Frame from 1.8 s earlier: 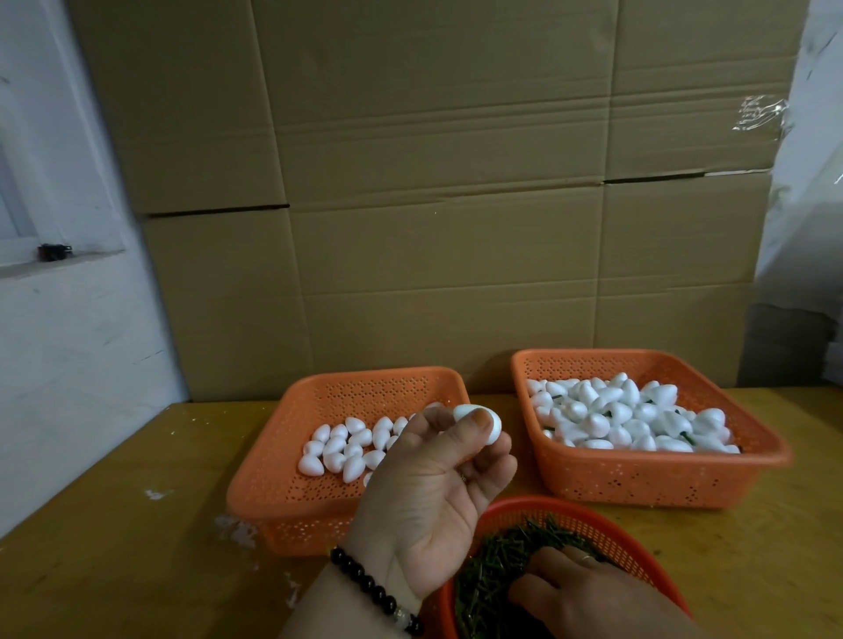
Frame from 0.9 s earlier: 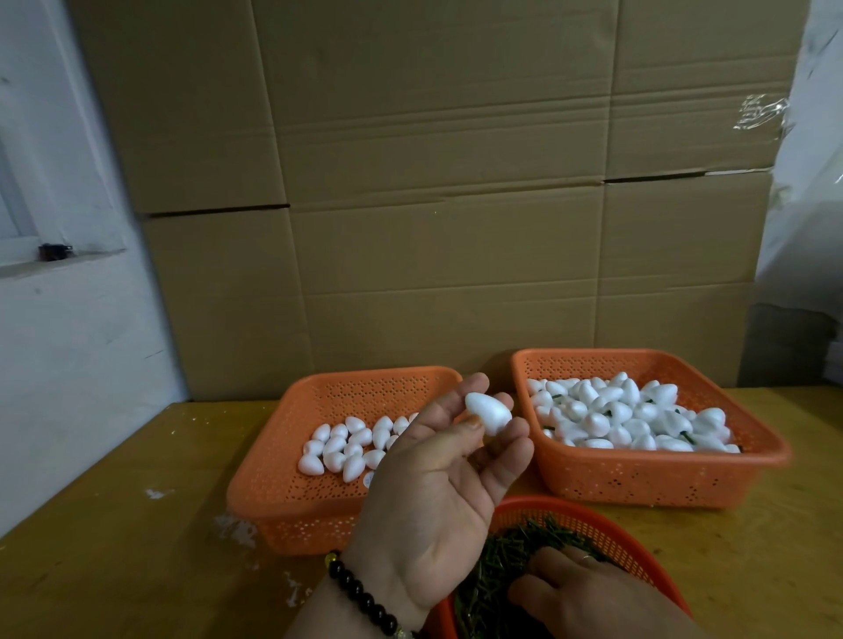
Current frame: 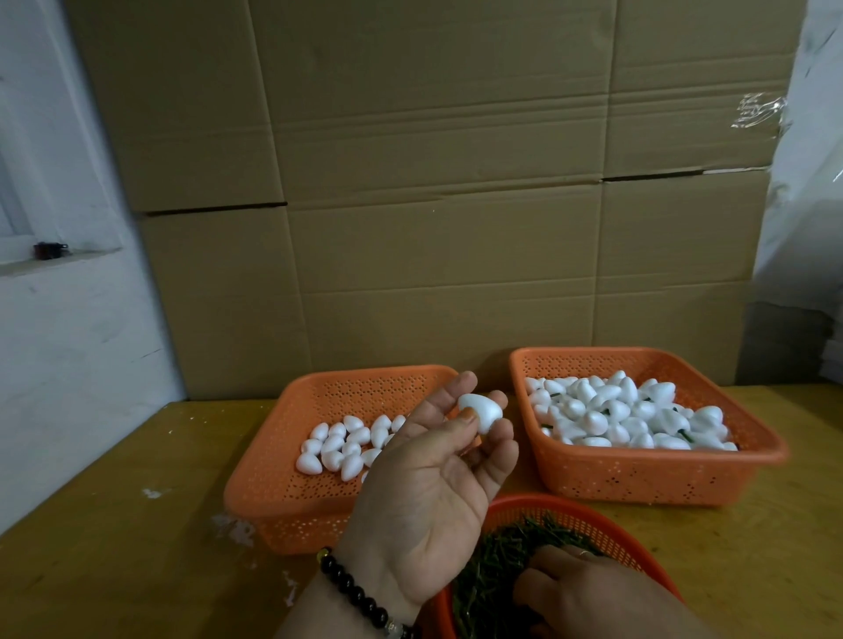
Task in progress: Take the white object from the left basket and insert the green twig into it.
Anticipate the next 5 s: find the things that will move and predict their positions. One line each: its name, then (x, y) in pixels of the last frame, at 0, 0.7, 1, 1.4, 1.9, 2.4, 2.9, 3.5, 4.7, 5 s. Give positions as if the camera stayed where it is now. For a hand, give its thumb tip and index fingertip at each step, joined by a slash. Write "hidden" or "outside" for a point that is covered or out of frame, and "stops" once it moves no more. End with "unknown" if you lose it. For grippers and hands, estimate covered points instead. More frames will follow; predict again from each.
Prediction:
white foam teardrop: (479, 411) (472, 412) (479, 423) (506, 438) (535, 457) (541, 461) (543, 465) (544, 467) (539, 457) (541, 460)
short green twig: hidden hidden hidden (566, 458) (564, 463) (565, 470) stops
left hand: (491, 422)/(495, 373) (472, 411)/(482, 382) (486, 424)/(490, 396) (519, 456)/(520, 414) (557, 489)/(550, 436) (567, 496)/(558, 442) (571, 499)/(560, 446) (576, 503)/(562, 446) (567, 493)/(552, 446) (574, 498)/(553, 447)
right hand: (509, 594)/(490, 561) (519, 556)/(497, 545) (559, 534)/(543, 531) (594, 489)/(580, 455) (590, 473)/(572, 469) (587, 476)/(568, 470) (586, 479)/(570, 469) (583, 476)/(573, 467) (573, 487)/(570, 471) (585, 479)/(574, 471)

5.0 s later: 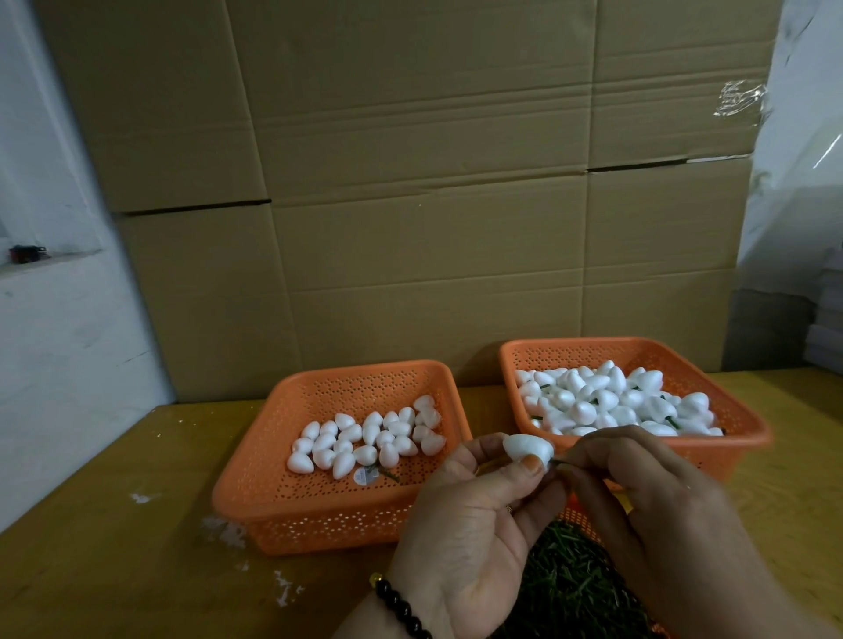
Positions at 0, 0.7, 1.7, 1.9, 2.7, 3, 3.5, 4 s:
white foam teardrop: (528, 451) (527, 451) (517, 433) (523, 437) (535, 462) (541, 461) (590, 424) (661, 423)
short green twig: (556, 461) (554, 462) hidden hidden (529, 465) (535, 461) (577, 410) hidden
left hand: (560, 488)/(541, 438) (557, 485)/(537, 434) (537, 466)/(525, 411) (546, 476)/(526, 426) (565, 492)/(564, 434) (579, 491)/(551, 422) (587, 488)/(516, 409) (540, 472)/(506, 428)
right hand: (571, 469)/(561, 460) (566, 471)/(556, 462) (552, 486)/(552, 429) (557, 488)/(554, 423) (556, 476)/(546, 421) (548, 502)/(547, 434) (583, 443)/(587, 417) (662, 435)/(670, 427)

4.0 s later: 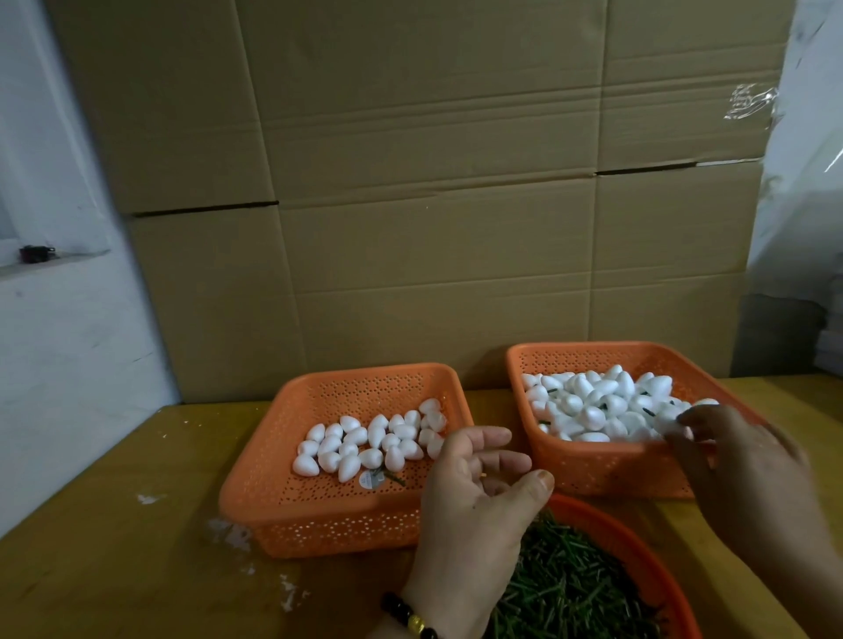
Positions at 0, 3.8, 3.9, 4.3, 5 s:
white foam teardrop: hidden hidden hidden (456, 392) (474, 401)

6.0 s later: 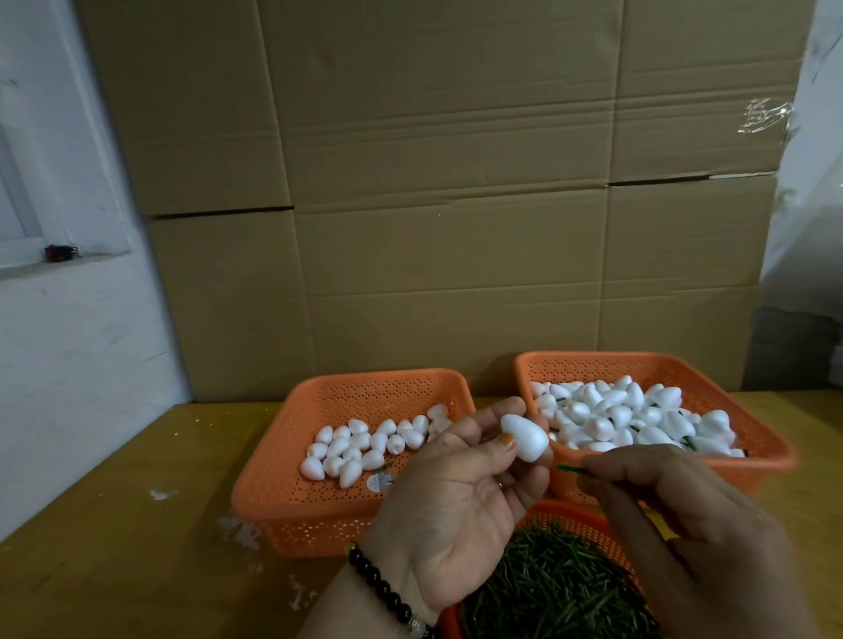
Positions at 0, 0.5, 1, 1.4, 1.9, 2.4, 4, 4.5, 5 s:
white foam teardrop: (524, 437) (540, 446) (554, 457) (557, 461) (563, 463) (565, 463) (551, 451) (579, 445) (608, 439)
short green twig: (573, 470) (578, 458) (582, 468) (584, 472) (588, 474) (590, 471) (566, 449) (577, 436) (589, 424)
left hand: (531, 453)/(543, 413) (545, 463)/(555, 433) (563, 474)/(576, 446) (571, 479)/(585, 449) (576, 479)/(584, 446) (580, 484)/(587, 448) (536, 434)/(578, 452) unknown
right hand: (593, 486)/(585, 468) (608, 472)/(592, 464) (605, 477)/(584, 467) (602, 479)/(581, 468) (604, 469)/(582, 474) (610, 464)/(587, 468) (563, 525)/(621, 556) unknown

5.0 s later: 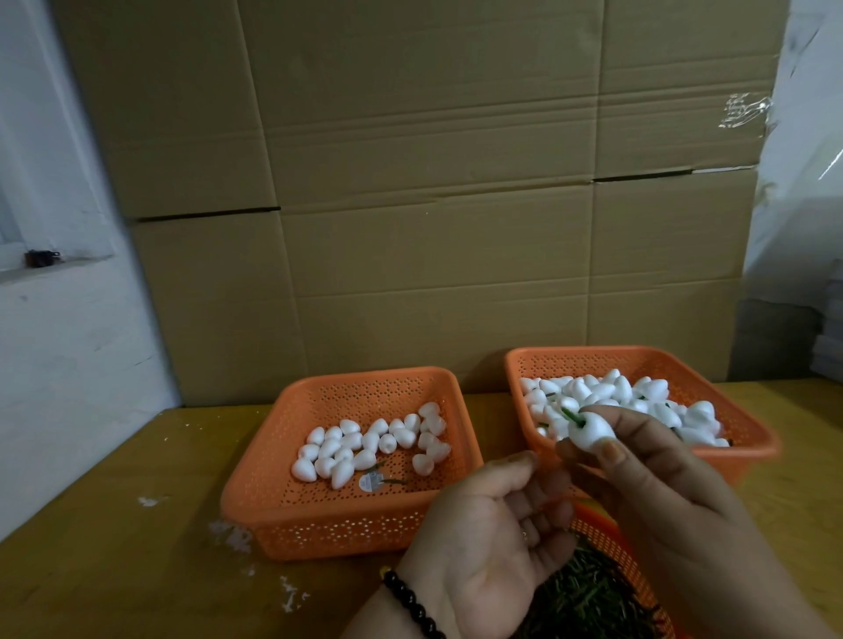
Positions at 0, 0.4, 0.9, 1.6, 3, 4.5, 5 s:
white foam teardrop: (591, 432) (621, 417) (670, 430) hidden hidden hidden hidden
short green twig: (573, 418) (602, 398) (649, 421) hidden hidden hidden hidden
white foam teardrop: (341, 474) (341, 474) (341, 474) hidden (406, 428) (470, 451) (492, 447)
left hand: (541, 462)/(557, 459) (521, 456)/(526, 451) (515, 451)/(517, 448) (448, 418)/(451, 406) (408, 435)/(405, 411) (489, 481)/(479, 431) (493, 460)/(512, 421)
right hand: (597, 442)/(574, 425) (632, 418)/(611, 430) (684, 447)/(683, 426) (511, 600)/(480, 513) (493, 603)/(475, 555) (517, 554)/(520, 534) (543, 515)/(536, 509)

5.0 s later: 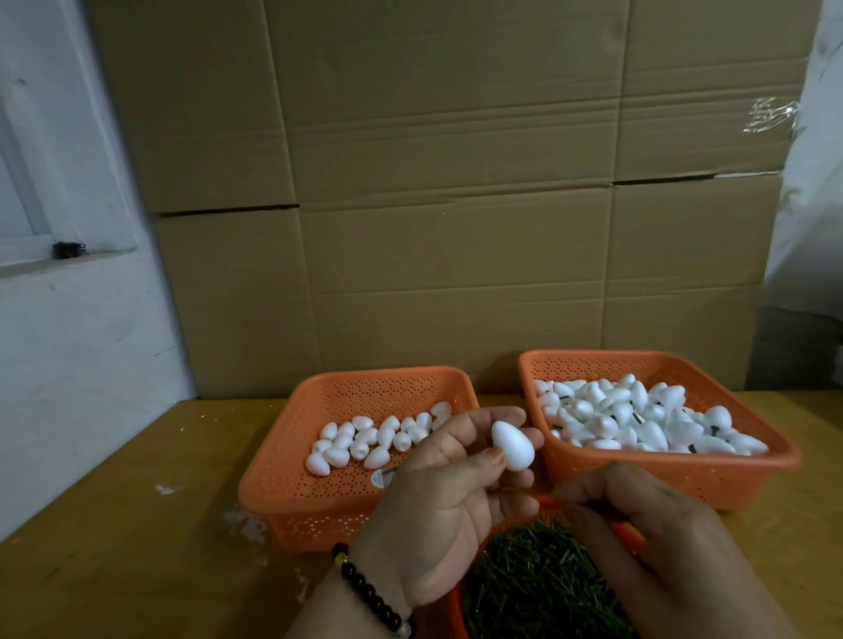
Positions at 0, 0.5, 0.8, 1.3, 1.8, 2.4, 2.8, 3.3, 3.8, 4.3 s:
white foam teardrop: (512, 445) (534, 454) (542, 459) (551, 467) stops
short green twig: hidden hidden (564, 476) (577, 480) (583, 481) (585, 477) (583, 476) stops
left hand: (511, 459)/(530, 421) (525, 449)/(568, 460) (545, 463)/(576, 464) (562, 477)/(572, 467) stops

